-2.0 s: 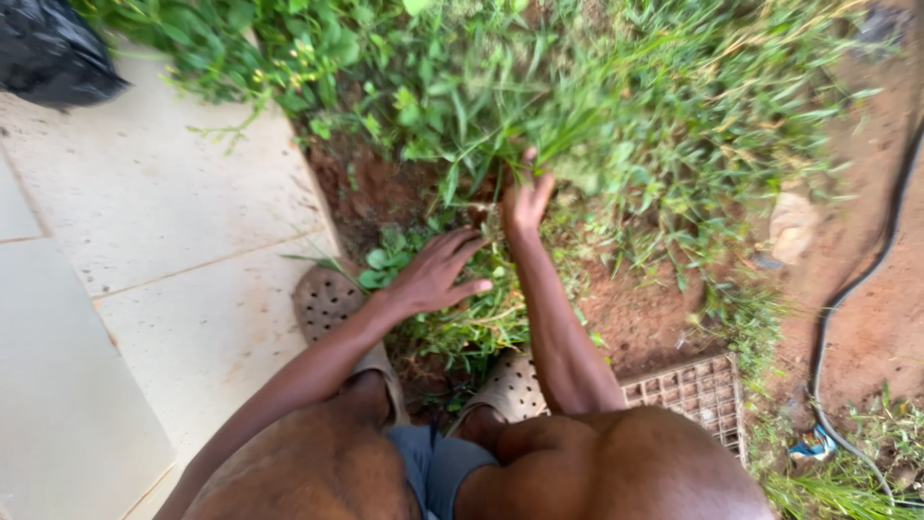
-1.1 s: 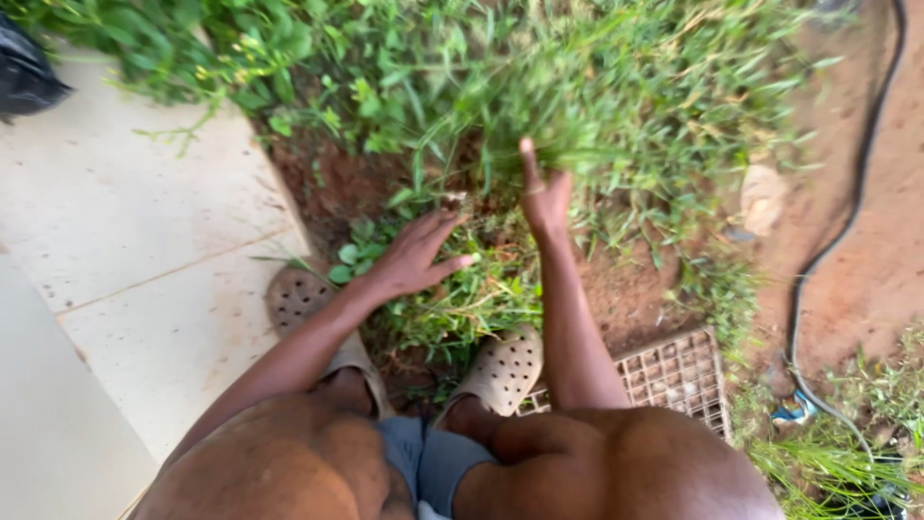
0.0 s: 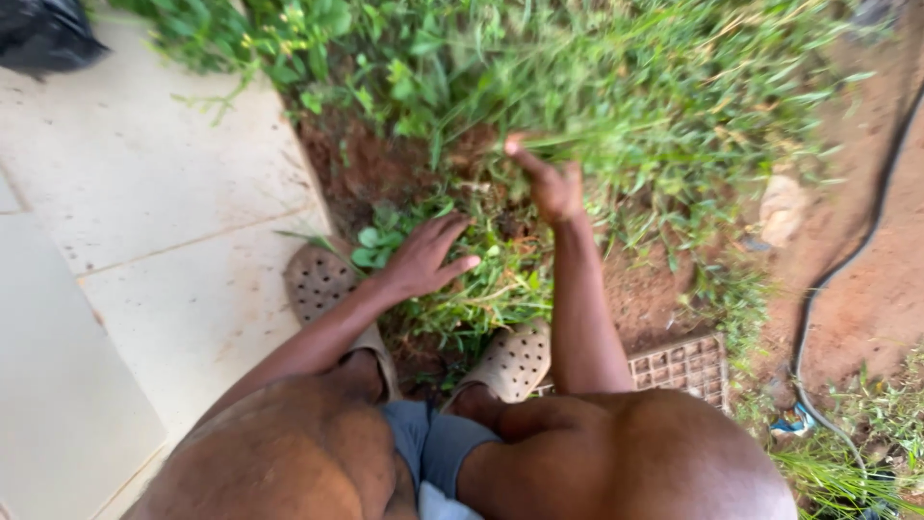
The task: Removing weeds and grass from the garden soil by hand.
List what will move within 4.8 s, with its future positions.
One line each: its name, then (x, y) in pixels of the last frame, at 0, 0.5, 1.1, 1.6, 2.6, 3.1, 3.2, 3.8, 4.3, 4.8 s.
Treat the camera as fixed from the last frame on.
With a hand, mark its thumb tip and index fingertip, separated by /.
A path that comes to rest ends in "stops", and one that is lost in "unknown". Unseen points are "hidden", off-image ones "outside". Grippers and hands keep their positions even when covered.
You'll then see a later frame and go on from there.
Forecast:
long grass clump with roots: (570, 142) (540, 131) (566, 131) (566, 138) (565, 140) (591, 169) (605, 183) (475, 218) hidden hidden
left hand: (473, 259)/(466, 216) (473, 262)/(466, 217) (469, 256)/(464, 212) (468, 264)/(464, 219) (466, 258)/(461, 214) (464, 257)/(460, 214) (464, 257)/(458, 212) (469, 235)/(463, 189) (477, 320)/(487, 253) (475, 310)/(486, 260)
right hand: (506, 150)/(510, 148) (520, 154)/(529, 153) (513, 146)/(516, 140) (517, 152)/(538, 145) (529, 147)/(535, 143) (564, 164)/(581, 157) (587, 185)/(602, 173) (444, 265)/(459, 249) (567, 223)/(578, 207) (502, 220)/(516, 199)

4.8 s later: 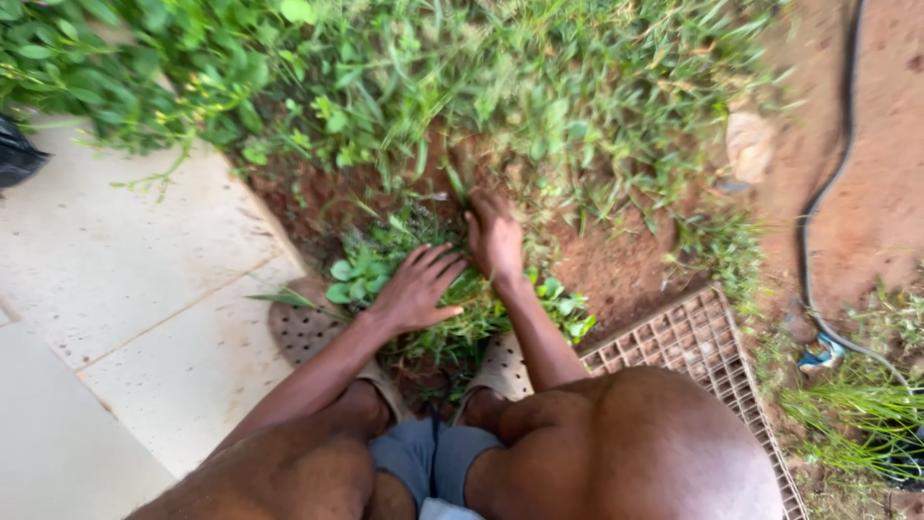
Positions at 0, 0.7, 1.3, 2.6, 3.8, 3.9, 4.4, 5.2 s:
left hand: (461, 311)/(462, 260) (462, 312)/(463, 255) (463, 313)/(464, 256) (463, 313)/(465, 257) (462, 309)/(461, 253) (461, 309)/(462, 252) (459, 303)/(462, 248) (458, 335)/(460, 246)
right hand: (468, 218)/(477, 194) (483, 161)/(489, 147) (534, 186)/(536, 184) (508, 195)/(512, 205) (493, 191)/(500, 218) (491, 209)/(500, 219) (499, 204)/(512, 226) (485, 228)/(488, 208)

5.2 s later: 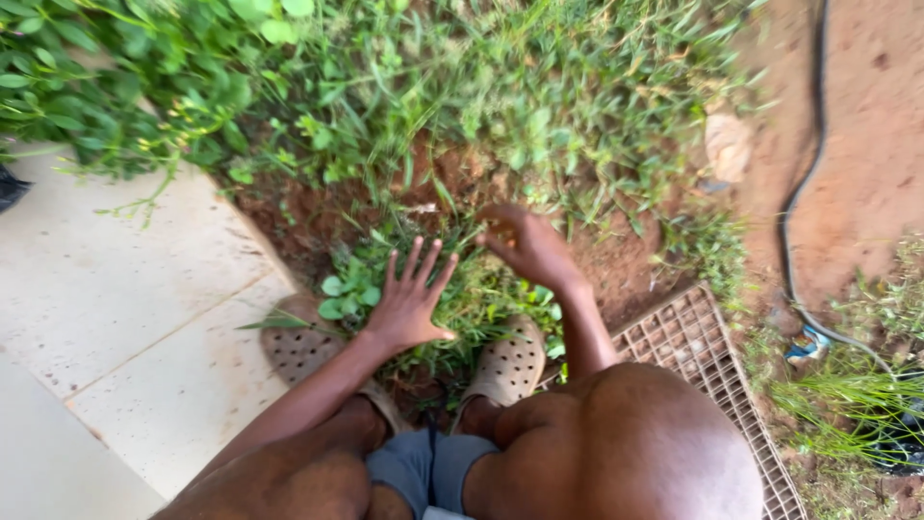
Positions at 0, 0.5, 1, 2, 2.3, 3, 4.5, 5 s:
pile of pulled weeds and grass: (436, 292) (433, 296) (435, 301) (422, 223) (420, 242) stops
left hand: (455, 345)/(453, 256) (440, 338)/(437, 266) (404, 303)/(431, 266) (404, 286)/(393, 193) (324, 246)/(322, 172) (416, 315)/(421, 247) (375, 288)/(377, 280) (296, 208)/(296, 191)
right hand: (476, 238)/(477, 218) (430, 330)/(434, 255) (466, 307)/(435, 256) (492, 167)/(477, 145) (541, 116)/(535, 91) (485, 149)/(493, 145) (458, 217)/(449, 220) (351, 289)/(339, 257)

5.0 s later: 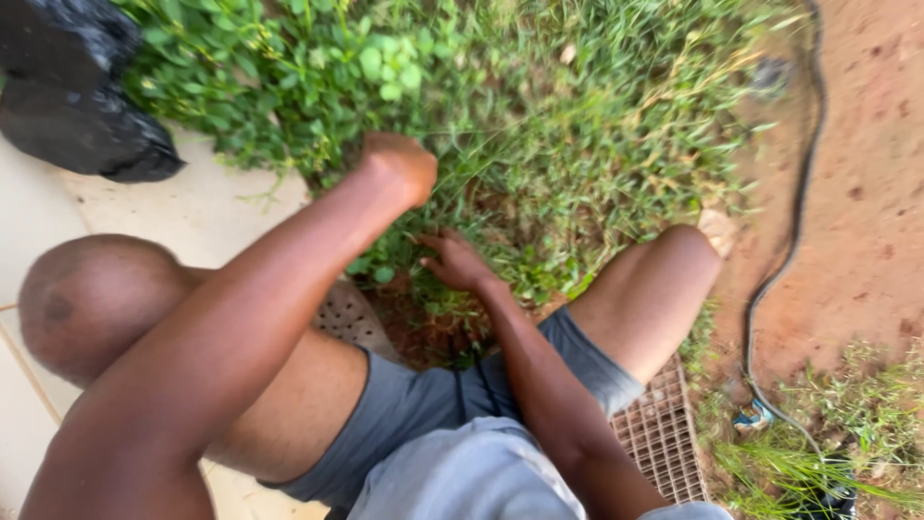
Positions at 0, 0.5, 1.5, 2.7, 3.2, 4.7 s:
left hand: (414, 183)/(411, 174) (368, 161)/(368, 153) (296, 162)/(301, 152) (314, 182)/(323, 162) (301, 189)/(315, 170) (298, 198)/(302, 177)
right hand: (422, 261)/(418, 235) (467, 163)/(475, 161) (459, 140)/(445, 142) (467, 124)/(466, 137) (493, 146)/(481, 144) (356, 127)/(361, 149)

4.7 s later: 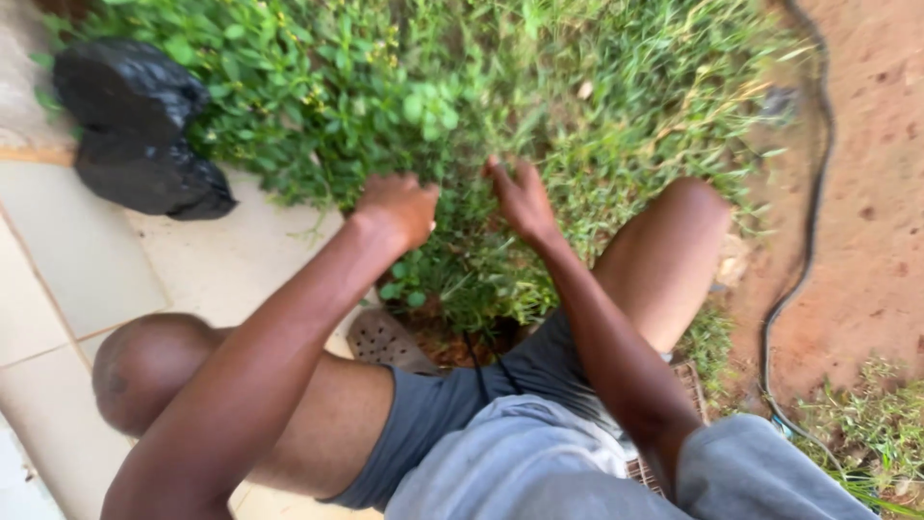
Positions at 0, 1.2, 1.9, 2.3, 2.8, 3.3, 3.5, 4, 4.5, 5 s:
pile of pulled weeds and grass: (469, 280) (469, 280) (469, 280) (469, 280) (469, 280) (469, 280) (469, 280) (469, 280) (449, 298) (449, 302)
left hand: (428, 219)/(427, 198) (397, 198)/(391, 164) (400, 201)/(395, 172) (391, 202)/(399, 172) (400, 206)/(399, 177) (397, 212)/(394, 186) (396, 202)/(399, 181) (411, 199)/(407, 180) (396, 199)/(405, 178) (389, 199)/(401, 177)
right hand: (493, 153)/(489, 173) (493, 234)/(497, 229) (465, 230)/(483, 199) (479, 217)/(480, 210) (480, 216)/(476, 200) (491, 207)/(493, 212) (494, 184)/(490, 199) (481, 181)/(474, 193) (420, 336)/(414, 278) (445, 335)/(422, 293)

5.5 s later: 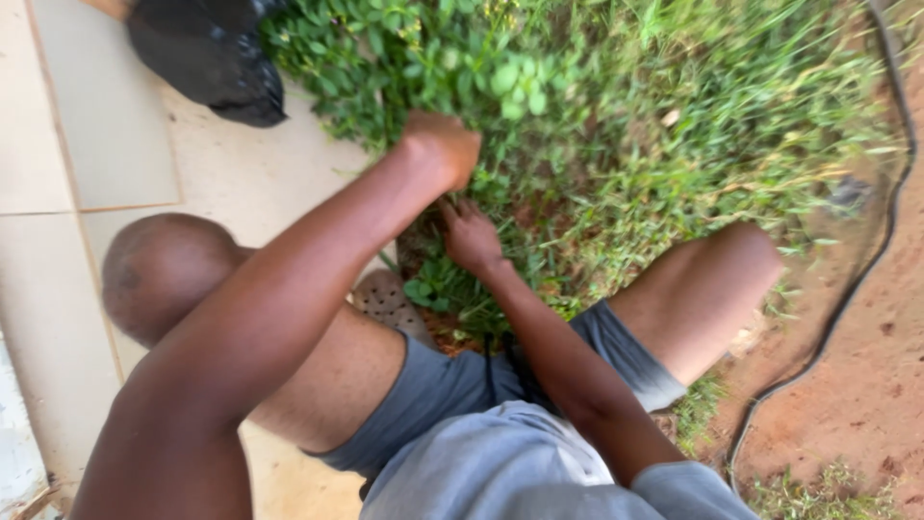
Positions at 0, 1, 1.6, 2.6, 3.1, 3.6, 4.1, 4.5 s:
left hand: (453, 169)/(453, 157) (457, 164)/(460, 143) (462, 164)/(464, 141) (464, 177)/(455, 158) (474, 176)/(473, 160) (471, 184)/(469, 163) stops
right hand: (442, 229)/(445, 202) (474, 236)/(475, 232) (504, 182)/(501, 176) (516, 181)/(511, 157) (476, 200)/(481, 191) (471, 203)/(480, 197) (459, 212)/(469, 199) (462, 209)/(473, 200)

